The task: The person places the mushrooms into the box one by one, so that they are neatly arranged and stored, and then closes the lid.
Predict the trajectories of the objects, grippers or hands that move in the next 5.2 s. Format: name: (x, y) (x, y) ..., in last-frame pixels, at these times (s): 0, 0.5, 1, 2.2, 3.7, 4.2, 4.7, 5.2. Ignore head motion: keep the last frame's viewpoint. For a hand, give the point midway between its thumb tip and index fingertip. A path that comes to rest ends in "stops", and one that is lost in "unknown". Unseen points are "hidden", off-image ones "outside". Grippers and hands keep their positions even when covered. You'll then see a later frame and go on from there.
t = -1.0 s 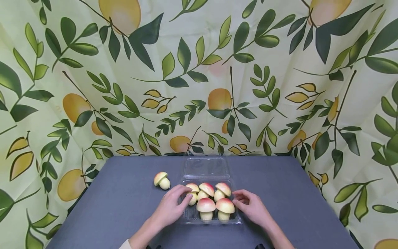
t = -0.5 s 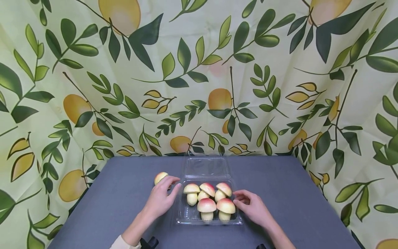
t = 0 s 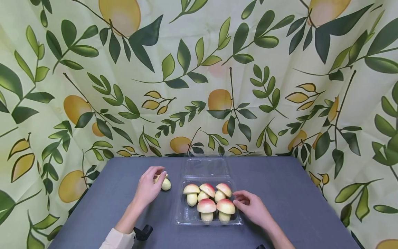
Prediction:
red-capped toy mushroom: (164, 182) (164, 182) (163, 181) (173, 185) (190, 207) (190, 211) stops
left hand: (165, 173) (160, 172) (162, 176) (175, 181) (194, 207) (194, 213) (191, 204) (183, 184)

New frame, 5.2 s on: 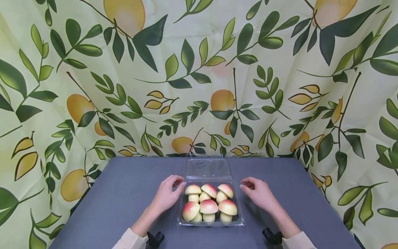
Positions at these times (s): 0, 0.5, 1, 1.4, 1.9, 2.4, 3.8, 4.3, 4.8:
left hand: (185, 185) (183, 174) (184, 172) (186, 173) (185, 171) (185, 166) (183, 162) (180, 171) (182, 181)
right hand: (243, 187) (241, 175) (238, 172) (236, 175) (236, 175) (238, 170) (242, 162) (244, 172) (243, 183)

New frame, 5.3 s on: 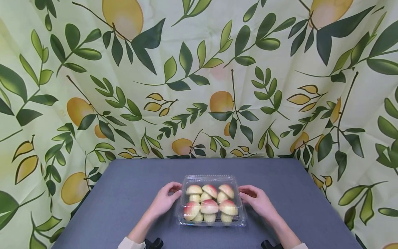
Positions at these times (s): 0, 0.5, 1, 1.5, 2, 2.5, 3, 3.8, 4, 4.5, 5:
left hand: (183, 191) (184, 195) (184, 195) (183, 196) (185, 197) (186, 208) stops
right hand: (241, 193) (241, 196) (241, 197) (244, 208) stops

